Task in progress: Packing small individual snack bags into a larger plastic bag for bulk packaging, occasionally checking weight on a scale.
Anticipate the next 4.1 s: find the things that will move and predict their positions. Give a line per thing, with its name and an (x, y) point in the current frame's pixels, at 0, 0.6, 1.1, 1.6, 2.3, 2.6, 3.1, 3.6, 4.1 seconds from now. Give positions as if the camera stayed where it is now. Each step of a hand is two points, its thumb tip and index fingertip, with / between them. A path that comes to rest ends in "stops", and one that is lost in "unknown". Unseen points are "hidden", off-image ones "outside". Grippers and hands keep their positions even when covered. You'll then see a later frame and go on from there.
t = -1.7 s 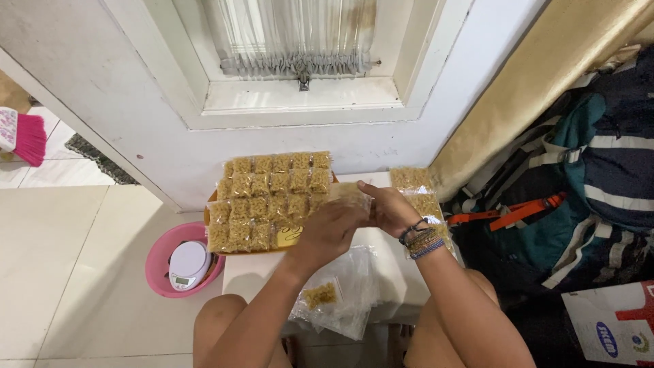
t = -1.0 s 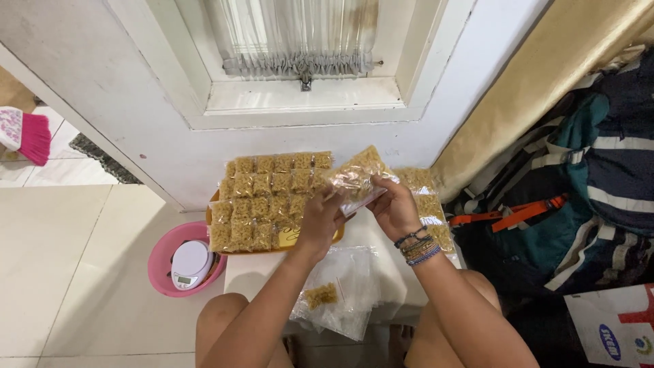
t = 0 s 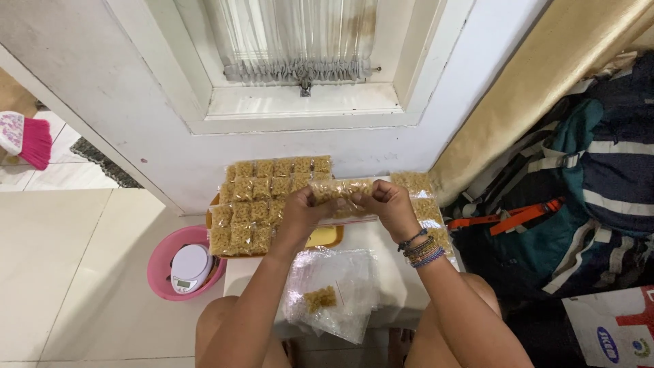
large clear bag filled with snack packets: (343, 198) (344, 201) (346, 201) (345, 203) (349, 196) (347, 195) (349, 196) (361, 199) (426, 207)
left hand: (337, 208)/(328, 198) (340, 209)/(331, 199) (340, 206)/(333, 201) (337, 197)/(328, 206) (335, 194)/(326, 204) (340, 209)/(332, 201) (336, 205)/(331, 199) (340, 203)/(336, 190) (333, 192)/(327, 181)
right hand: (357, 196)/(372, 203) (359, 196)/(370, 197) (360, 194)/(375, 201) (364, 194)/(370, 202) (366, 195)/(375, 195) (367, 195)/(375, 193) (369, 196)/(376, 192) (380, 200)/(390, 192) (444, 201)/(453, 198)

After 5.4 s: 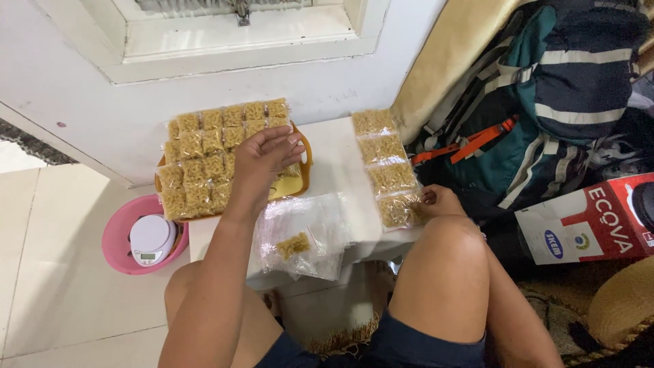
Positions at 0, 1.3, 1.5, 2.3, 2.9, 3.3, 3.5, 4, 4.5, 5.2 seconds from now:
large clear bag filled with snack packets: (400, 211) (382, 202) stops
large clear zip bag: hidden (294, 234) (294, 233) (293, 226) (276, 178) (280, 144) (276, 146) (287, 158) (293, 142) (205, 115)
left hand: (293, 140)/(287, 131) (303, 249)/(297, 235) (297, 252)/(296, 241) (293, 245)/(296, 237) (300, 239)/(295, 224) (295, 151)/(281, 133) (276, 146)/(267, 130) (297, 162)/(290, 135) (279, 143)/(236, 117) (192, 119)/(187, 118)
right hand: (416, 206)/(420, 194) (308, 225)/(309, 219) (312, 217)/(309, 214) (306, 216)/(302, 213) (307, 175)/(309, 171) (313, 157)/(318, 152) (311, 157)/(317, 152) (313, 141)/(313, 135) (321, 132)/(319, 130) (222, 219)/(214, 192)

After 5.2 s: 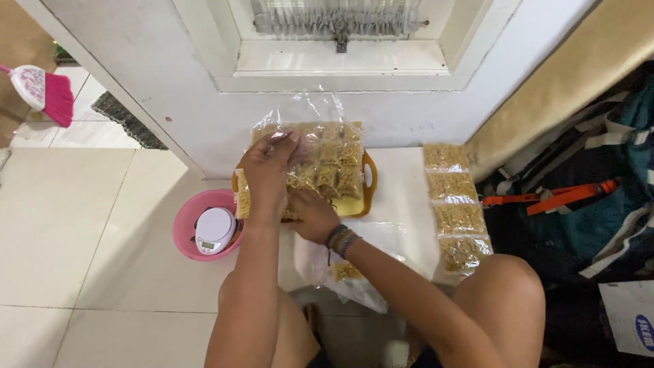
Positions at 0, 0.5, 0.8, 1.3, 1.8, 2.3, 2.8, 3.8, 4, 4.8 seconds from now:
large clear zip bag: (305, 133) (300, 133) (305, 133) (337, 153) (353, 163) (358, 163) (356, 165) (363, 170) stops
small yellow snack packet: (290, 208) (298, 202) (321, 188) (399, 168) (412, 161) (428, 162) (430, 156) (413, 175) (412, 175) (404, 181)
left hand: (293, 135)/(289, 132) (288, 133)/(283, 133) (292, 134)/(288, 134) (325, 148)/(320, 143) (343, 155)/(338, 149) (348, 160)/(343, 152) (345, 163)/(342, 154) (358, 167)/(360, 163) stops
right hand: (289, 226)/(287, 200) (301, 200)/(298, 187) (331, 181)/(327, 182) (398, 167)/(399, 159) (407, 158)/(415, 156) (422, 145)/(434, 155) (418, 158)/(426, 146) (408, 161)/(413, 171) (409, 159)/(405, 168) (404, 167)/(400, 159)

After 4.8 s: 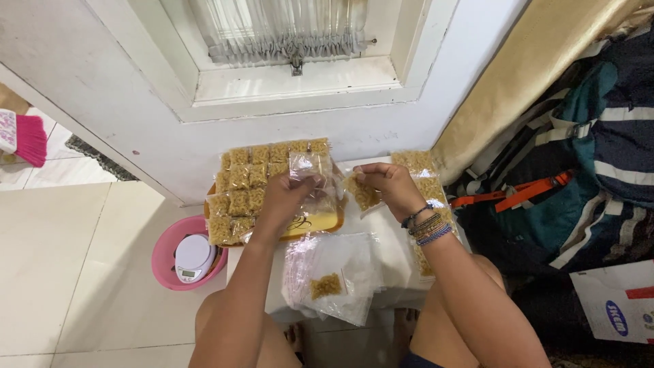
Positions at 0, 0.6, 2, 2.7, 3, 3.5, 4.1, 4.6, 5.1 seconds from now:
large clear zip bag: (319, 186) (319, 188) (338, 184) (345, 174) (360, 163) (370, 149) (363, 155) (366, 156) (355, 166)
small yellow snack packet: (363, 190) (360, 189) (342, 184) (346, 183) (357, 171) (365, 159) (359, 164) (359, 166) (350, 175)
left hand: (318, 182)/(317, 177) (320, 186)/(317, 178) (341, 193)/(333, 177) (333, 188)/(333, 184) (326, 190)/(324, 182) (312, 174)/(308, 168) (324, 183)/(324, 169) (323, 188)/(329, 165) (332, 179)/(329, 169)
right hand: (361, 177)/(357, 169) (363, 183)/(360, 169) (356, 191)/(352, 165) (368, 172)/(365, 164) (379, 166)/(378, 156) (391, 156)/(391, 145) (384, 159)/(383, 149) (384, 160)/(383, 150) (375, 169)/(369, 159)

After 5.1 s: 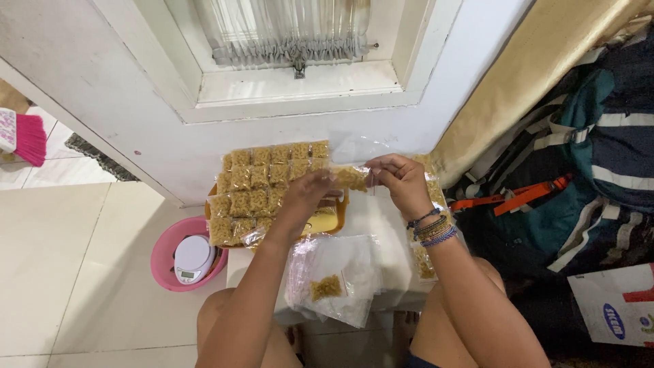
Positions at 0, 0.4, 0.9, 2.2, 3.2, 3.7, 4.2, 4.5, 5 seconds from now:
large clear zip bag: (356, 169) (349, 178) (341, 173) (277, 156) (316, 182) (317, 188) stops
small yellow snack packet: (350, 178) (344, 189) (329, 183) (285, 170) (313, 199) (313, 203) (309, 203) (313, 202) (318, 204)
small yellow snack packet: hidden hidden hidden (266, 232) (366, 179) (371, 184) (373, 180) (364, 182) (351, 181)
left hand: (332, 181)/(329, 172) (347, 200)/(337, 193) (338, 187)/(328, 185) (280, 170)/(275, 164) (316, 193)/(312, 181) (315, 186)/(316, 182) (312, 181)/(313, 177) (311, 176)/(315, 174) (318, 179)/(323, 188)
right hand: (375, 171)/(369, 162) (360, 187)/(363, 176) (366, 177)/(365, 164) (265, 257)/(264, 248) (369, 180)/(376, 172) (371, 173)/(379, 173) (369, 182)/(379, 177) (367, 190)/(368, 176) (368, 188)/(363, 174)

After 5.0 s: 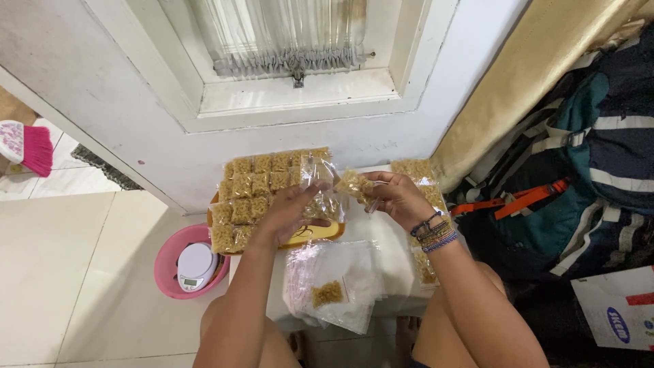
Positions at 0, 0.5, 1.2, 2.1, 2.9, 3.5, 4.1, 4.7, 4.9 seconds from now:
large clear zip bag: (322, 191) (328, 195) (335, 199) (337, 196) (335, 194) (334, 194) (330, 192) (271, 167) (258, 163)
small yellow snack packet: (321, 208) (326, 210) (331, 212) (333, 214) (332, 214) (333, 212) (329, 209) (268, 185) (261, 182)
small yellow snack packet: (354, 185) (347, 186) (338, 191) (328, 188) (326, 187) (326, 189) (320, 184) (249, 164) (240, 167)
left hand: (320, 183)/(325, 191) (325, 179)/(327, 195) (312, 165)/(331, 188) (336, 191)/(339, 203) (335, 197)/(334, 195) (332, 186)/(337, 197) (331, 193)/(330, 193) (251, 160)/(253, 163) (245, 162)/(249, 167)
right hand: (371, 192)/(365, 177) (375, 177)/(362, 175) (369, 186)/(354, 184) (360, 203)/(348, 185) (359, 202)/(352, 188) (360, 202)/(351, 188) (358, 201)/(351, 183) (314, 218)/(307, 210) (275, 244)/(270, 231)

